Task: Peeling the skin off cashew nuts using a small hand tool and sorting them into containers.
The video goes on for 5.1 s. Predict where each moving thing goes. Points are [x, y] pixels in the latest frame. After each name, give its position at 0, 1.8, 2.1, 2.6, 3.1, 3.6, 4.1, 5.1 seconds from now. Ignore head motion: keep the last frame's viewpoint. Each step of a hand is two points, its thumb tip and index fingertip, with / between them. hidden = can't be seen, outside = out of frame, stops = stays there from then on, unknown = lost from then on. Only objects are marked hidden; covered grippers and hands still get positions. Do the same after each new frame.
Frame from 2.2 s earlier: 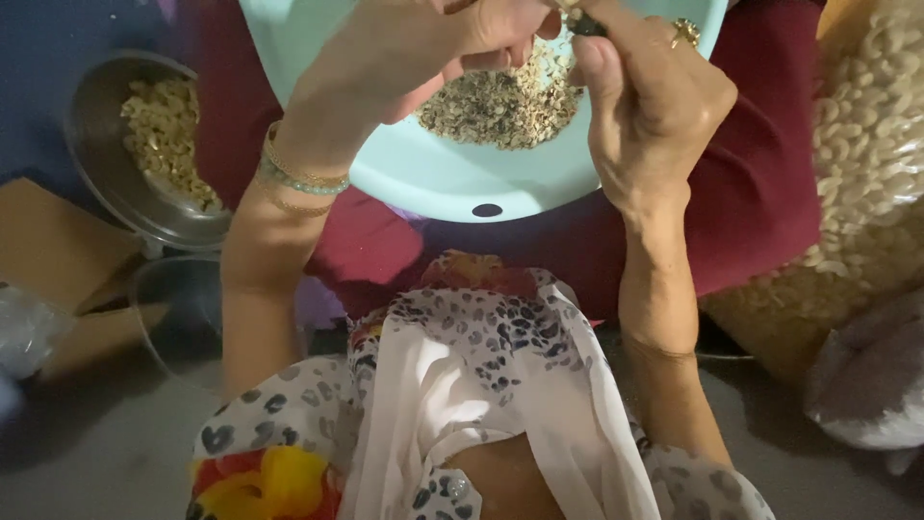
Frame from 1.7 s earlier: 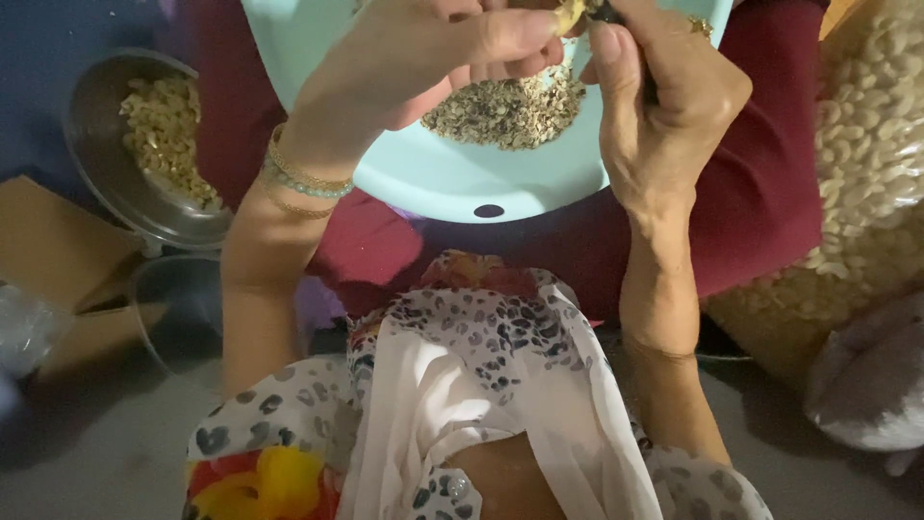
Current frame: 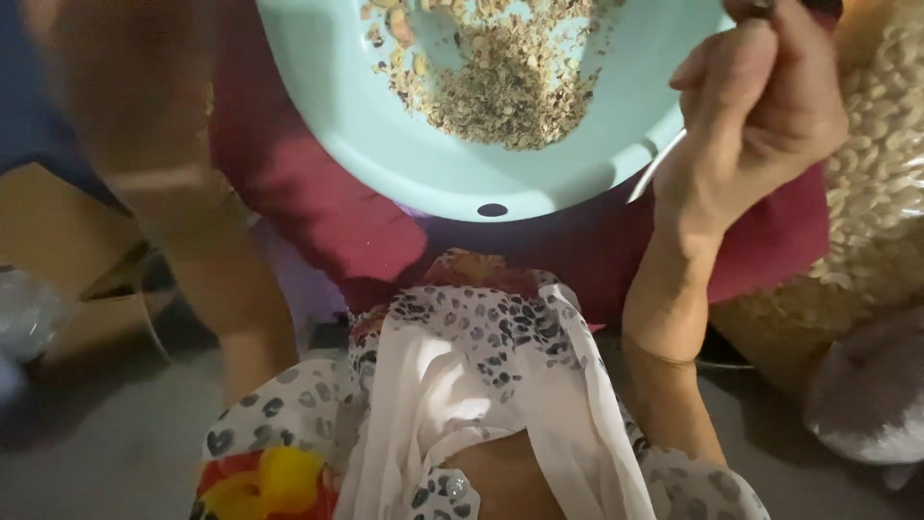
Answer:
small black-handled knife: [754, 9] [597, 19] [579, 27] [579, 39] [602, 42] [578, 55] [580, 51] [581, 44]
right hand: [743, 38]/outside [591, 39]/[591, 5] [571, 50]/[574, 18] [573, 57]/[574, 29] [593, 57]/[590, 32] [571, 66]/[572, 38] [571, 60]/[576, 33] [569, 50]/[583, 20]

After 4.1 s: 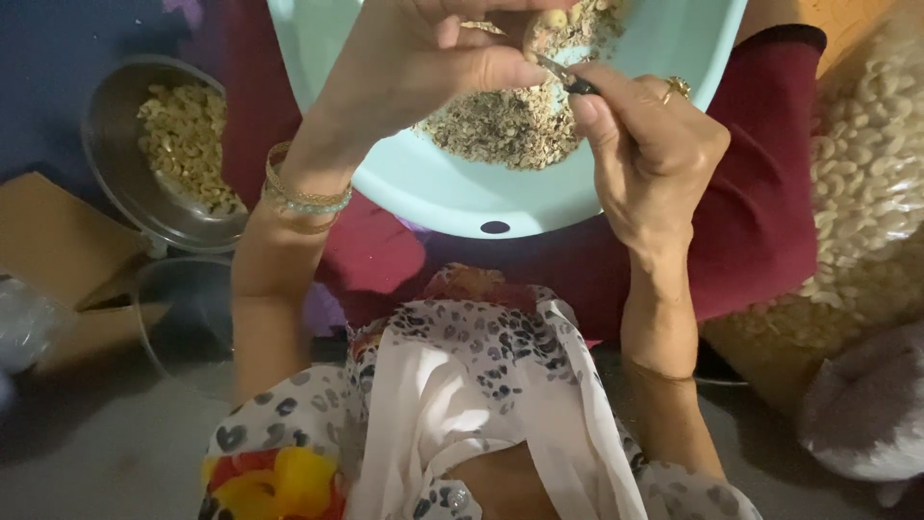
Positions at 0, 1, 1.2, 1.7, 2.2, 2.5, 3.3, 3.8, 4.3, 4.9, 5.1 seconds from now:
cashew nut: [544, 32] [542, 40] [543, 36] [545, 41] [534, 57] [530, 59] [524, 48] [532, 48] stops
left hand: [538, 84]/[558, 7] [543, 90]/[562, 11] [543, 88]/[562, 12] [538, 91]/[556, 13] [536, 95]/[541, 56] [536, 98]/[539, 45] [527, 86]/[503, 72] [533, 92]/[531, 48] [536, 94]/[530, 45] [535, 88]/[519, 51] [536, 76]/[527, 43]
right hand: [571, 93]/[575, 68] [569, 83]/[582, 57] [579, 72]/[595, 49] [572, 91]/[573, 68] [562, 98]/[570, 77] [566, 84]/[579, 63] [563, 90]/[569, 71] [570, 91]/[574, 67] [566, 97]/[571, 76] [574, 72]/[586, 52] [578, 80]/[583, 51]

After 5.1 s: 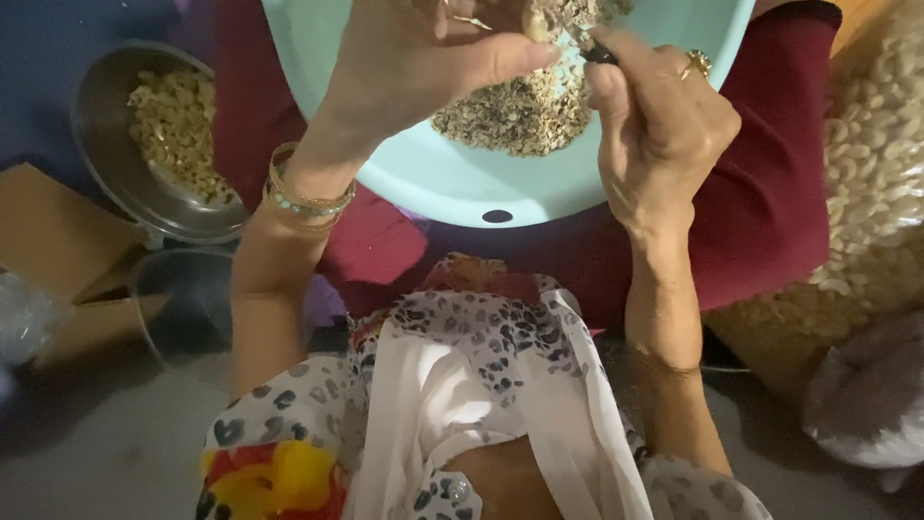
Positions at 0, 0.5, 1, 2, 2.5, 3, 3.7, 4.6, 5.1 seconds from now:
small black-handled knife: [596, 53] [589, 67] [574, 70] [574, 77] [571, 71] [574, 63] [595, 41] [612, 33] [598, 62]
cashew nut: [539, 20] [535, 19] [529, 24] [527, 30] [524, 33] [526, 31] [529, 35] [532, 26] [541, 20]
left hand: [543, 57]/[533, 22] [534, 61]/[526, 31] [539, 60]/[508, 52] [536, 64]/[502, 61] [534, 69]/[506, 56] [540, 61]/[513, 57] [533, 62]/[522, 56] [533, 60]/[528, 27] [537, 63]/[528, 43]
right hand: [586, 62]/[592, 31] [577, 73]/[582, 51] [565, 76]/[573, 52] [569, 83]/[572, 61] [566, 73]/[575, 55] [563, 64]/[575, 47] [587, 49]/[598, 21] [602, 38]/[614, 11] [586, 68]/[589, 44]

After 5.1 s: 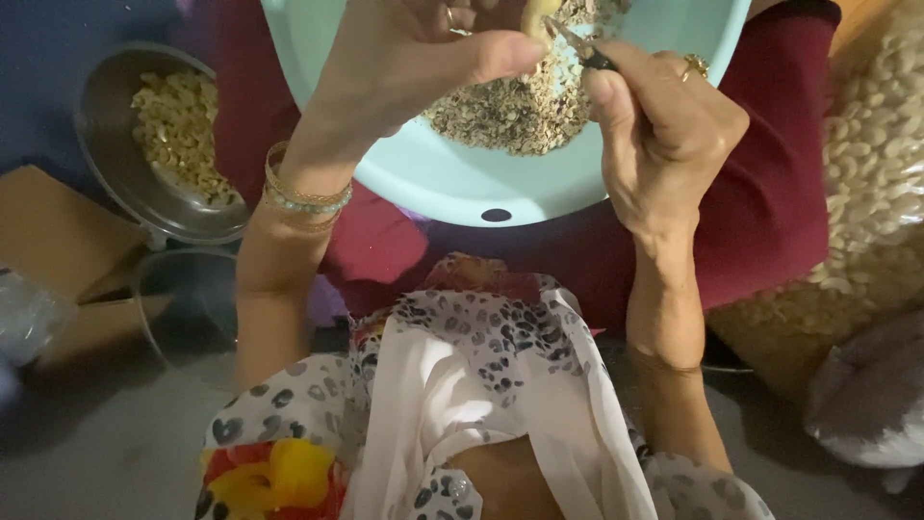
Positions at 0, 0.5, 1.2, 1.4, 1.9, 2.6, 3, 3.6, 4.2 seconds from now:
small black-handled knife: [596, 59] [591, 67] [626, 59] [643, 59] [645, 60] [646, 67] [613, 82] [604, 86] [594, 87]
cashew nut: [539, 17] [544, 18] [542, 7] [552, 9] [574, 43] [578, 42] [568, 32] [566, 31] [559, 36]
left hand: [535, 60]/[526, 40] [534, 62]/[519, 50] [531, 53]/[525, 43] [541, 58]/[549, 25] [562, 81]/[584, 20] [559, 94]/[591, 9] [549, 78]/outside [542, 77]/outside [547, 83]/[562, 21]
right hand: [585, 66]/[587, 41] [579, 70]/[582, 49] [613, 65]/[610, 31] [601, 69]/[619, 23] [588, 52]/[611, 27] [592, 73]/[615, 20] [603, 87]/[600, 62] [592, 87]/[591, 75] [586, 89]/[583, 79]

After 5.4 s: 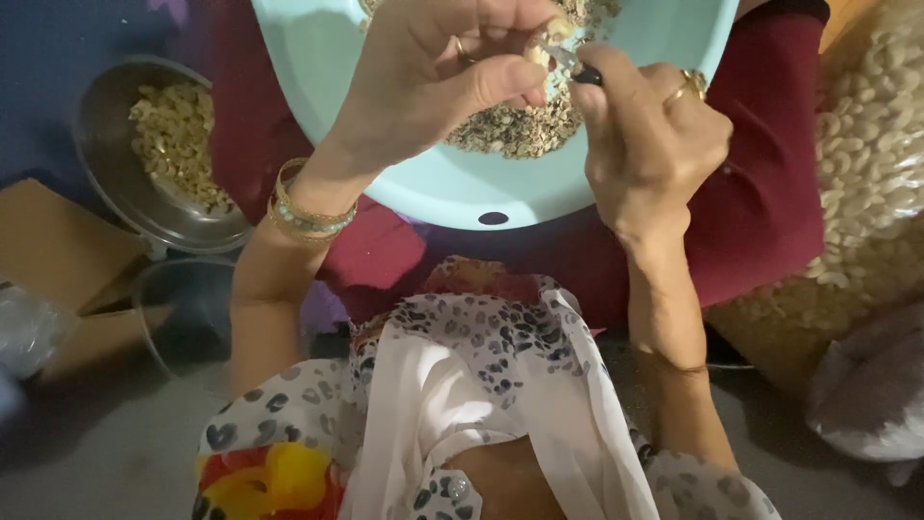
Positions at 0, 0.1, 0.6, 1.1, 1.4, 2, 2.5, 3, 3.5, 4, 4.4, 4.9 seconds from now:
left hand: [537, 84]/[553, 30] [542, 86]/[561, 39] [528, 89]/[542, 13] [525, 83]/[536, 19] [535, 86]/[549, 15] [522, 79]/[537, 10] [539, 100]/[552, 26] [537, 98]/[548, 21] [527, 88]/[529, 26] [525, 86]/[531, 26] [520, 80]/[526, 29] [519, 76]/[521, 26]
right hand: [576, 74]/[583, 52] [577, 80]/[573, 60] [577, 89]/[569, 76] [573, 77]/[573, 63] [577, 64]/[591, 38] [591, 78]/[580, 58] [582, 86]/[571, 71] [570, 84]/[569, 74] [563, 90]/[570, 70] [566, 84]/[575, 66] [568, 83]/[575, 63] [573, 67]/[584, 41]

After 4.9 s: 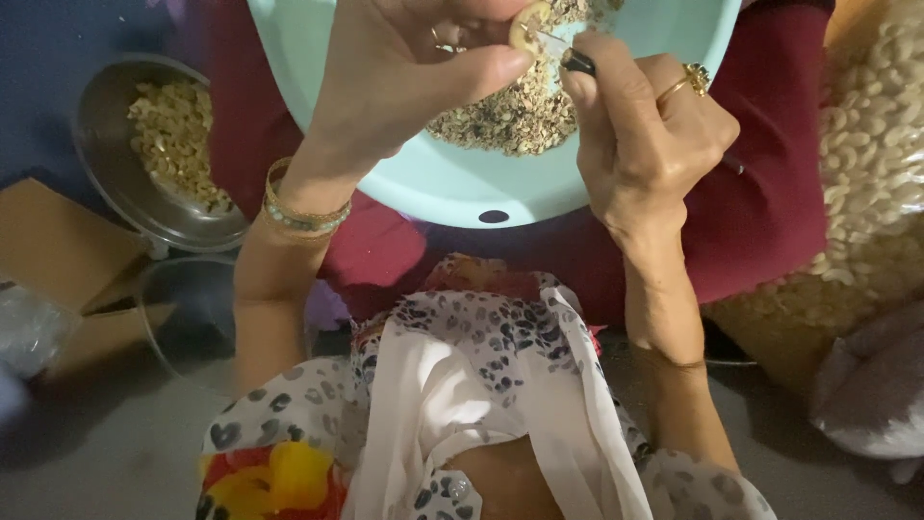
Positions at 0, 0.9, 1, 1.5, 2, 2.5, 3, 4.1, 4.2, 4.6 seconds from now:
small black-handled knife: [577, 61] [574, 58] [574, 59] [598, 29] [581, 49] [611, 31] [581, 60] [576, 58] [579, 59] [571, 63]
left hand: [517, 70]/[518, 18] [521, 55]/[512, 18] [523, 54]/[512, 20] [522, 55]/[520, 13] [516, 57]/[524, 10] [512, 54]/[528, 18] [504, 36]/[520, 8] [505, 43]/[534, 0] [505, 51]/outside [514, 69]/[524, 1]
right hand: [571, 60]/[583, 33] [565, 58]/[573, 36] [564, 59]/[571, 38] [590, 34]/[597, 10] [572, 52]/[576, 33] [598, 35]/[599, 16] [569, 61]/[572, 46] [575, 62]/[567, 46] [574, 60]/[566, 47] [563, 63]/[560, 52]

